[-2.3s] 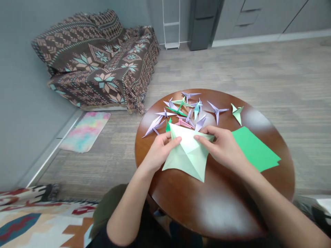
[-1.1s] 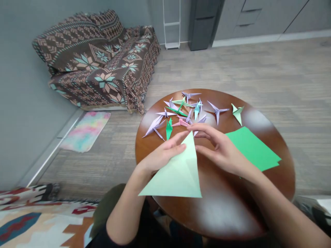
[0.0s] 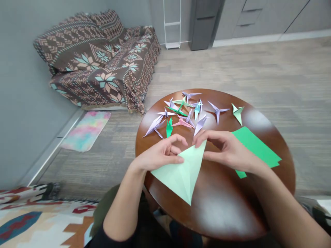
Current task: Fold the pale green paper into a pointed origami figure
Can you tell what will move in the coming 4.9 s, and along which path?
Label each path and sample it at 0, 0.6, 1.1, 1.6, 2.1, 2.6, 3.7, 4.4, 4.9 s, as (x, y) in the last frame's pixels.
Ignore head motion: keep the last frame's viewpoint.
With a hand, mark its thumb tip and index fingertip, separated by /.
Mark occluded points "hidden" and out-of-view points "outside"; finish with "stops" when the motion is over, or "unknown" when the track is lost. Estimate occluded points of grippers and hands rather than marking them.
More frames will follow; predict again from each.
pale green creased paper sheet: (184, 170) (182, 157) (182, 152) (188, 119) (165, 132) (166, 126) (165, 137) (160, 138) (160, 143)
left hand: (188, 160)/(185, 149) (192, 168)/(181, 153) (183, 154)/(187, 157) (156, 133)/(156, 131) (173, 130)/(177, 124) (169, 126)/(174, 122) (189, 135)/(184, 131) (185, 132)/(178, 136) (190, 135)/(187, 143)
right hand: (198, 155)/(197, 151) (193, 147)/(192, 149) (189, 151)/(195, 153) (210, 125)/(215, 128) (186, 144)/(187, 147) (187, 140)/(190, 144) (195, 138)/(202, 141) (200, 133)/(212, 132) (195, 137)/(198, 141)

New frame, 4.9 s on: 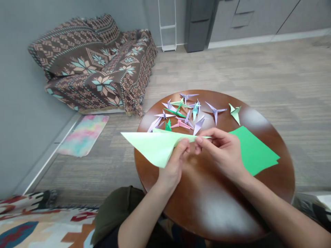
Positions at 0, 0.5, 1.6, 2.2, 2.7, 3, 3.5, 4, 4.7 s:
left hand: (189, 137)/(186, 145) (188, 136)/(186, 144) (181, 135)/(177, 139) (187, 142)/(183, 139) (188, 140)/(186, 136) (189, 140)/(187, 138) (191, 142)/(188, 138) stops
right hand: (194, 138)/(197, 143) (197, 136)/(197, 140) (195, 139)/(198, 143) (191, 145)/(195, 146) (193, 143)/(196, 142) (194, 141)/(196, 142) (193, 145)/(201, 145) (192, 147)/(200, 147) (193, 146)/(200, 149)

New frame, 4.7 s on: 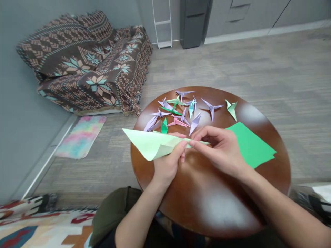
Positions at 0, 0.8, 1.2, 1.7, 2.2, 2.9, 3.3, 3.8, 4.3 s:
pale green creased paper sheet: (156, 143) (155, 142) (155, 141) (154, 142) (153, 142) (160, 126) (169, 127) (173, 125) (173, 126)
left hand: (185, 141)/(184, 138) (181, 139)/(181, 136) (182, 139)/(181, 136) (182, 140)/(181, 136) (180, 140)/(180, 138) (182, 136)/(180, 147) (183, 137)/(180, 147) stops
right hand: (187, 144)/(195, 147) (185, 144)/(192, 151) (185, 144)/(194, 152) (183, 149)/(194, 154) (183, 148)/(195, 155) (184, 140)/(191, 150) stops

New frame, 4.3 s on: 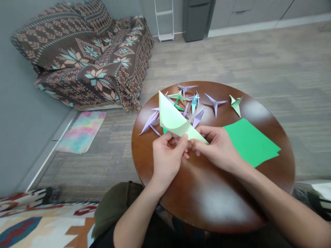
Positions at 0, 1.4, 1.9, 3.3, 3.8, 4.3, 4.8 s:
pale green creased paper sheet: (176, 121) (157, 146) (144, 144) (145, 160) (148, 141) (160, 125) (171, 118)
left hand: (190, 134)/(186, 143) (191, 136)/(186, 151) (183, 134)/(177, 146) (182, 133)/(182, 134) (186, 130)/(183, 133) (180, 128)/(178, 137) (183, 133)/(182, 141)
right hand: (192, 144)/(193, 147) (192, 144)/(193, 145) (192, 136)/(195, 136) (189, 140)/(190, 144) (186, 141)/(191, 147) stops

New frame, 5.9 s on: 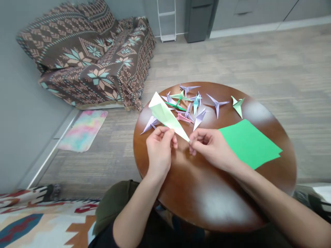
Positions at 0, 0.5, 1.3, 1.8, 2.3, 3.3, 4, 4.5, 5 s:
pale green creased paper sheet: (165, 116) (188, 121) (189, 126) (202, 151) (212, 150) (206, 174) (208, 161) (204, 159) (209, 165)
left hand: (176, 130)/(171, 134) (194, 142)/(192, 143) (180, 128)/(177, 126) (191, 137)/(185, 128) (216, 151)/(211, 147) (207, 173)/(200, 169) (192, 167)/(195, 166) (191, 160)/(193, 165) (208, 163)/(206, 167)
right hand: (191, 147)/(190, 147) (193, 129)/(194, 118) (201, 126)/(206, 119) (219, 160)/(215, 153) (220, 157)/(212, 154) (221, 167)/(214, 169) (221, 158)/(217, 160) (221, 165)/(217, 153) (215, 160)/(216, 163)

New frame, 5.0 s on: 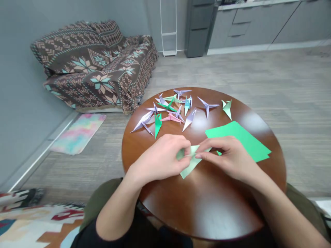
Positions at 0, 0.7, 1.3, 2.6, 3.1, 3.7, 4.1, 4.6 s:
pale green creased paper sheet: (189, 161) (179, 160) (176, 161) (176, 170) (204, 165) (203, 175) (205, 177) (206, 179)
left hand: (189, 159)/(187, 163) (182, 156)/(178, 159) (180, 157)/(176, 159) (183, 162)/(177, 159) (209, 157)/(196, 150) (199, 139)/(195, 144) (195, 132)/(192, 143) (196, 140)/(194, 145)
right hand: (194, 154)/(197, 159) (200, 152)/(200, 148) (202, 149)/(203, 154) (199, 160)/(211, 162) (199, 151)/(201, 156) (196, 163)/(199, 165) (195, 165)/(204, 170) (196, 167)/(205, 172)

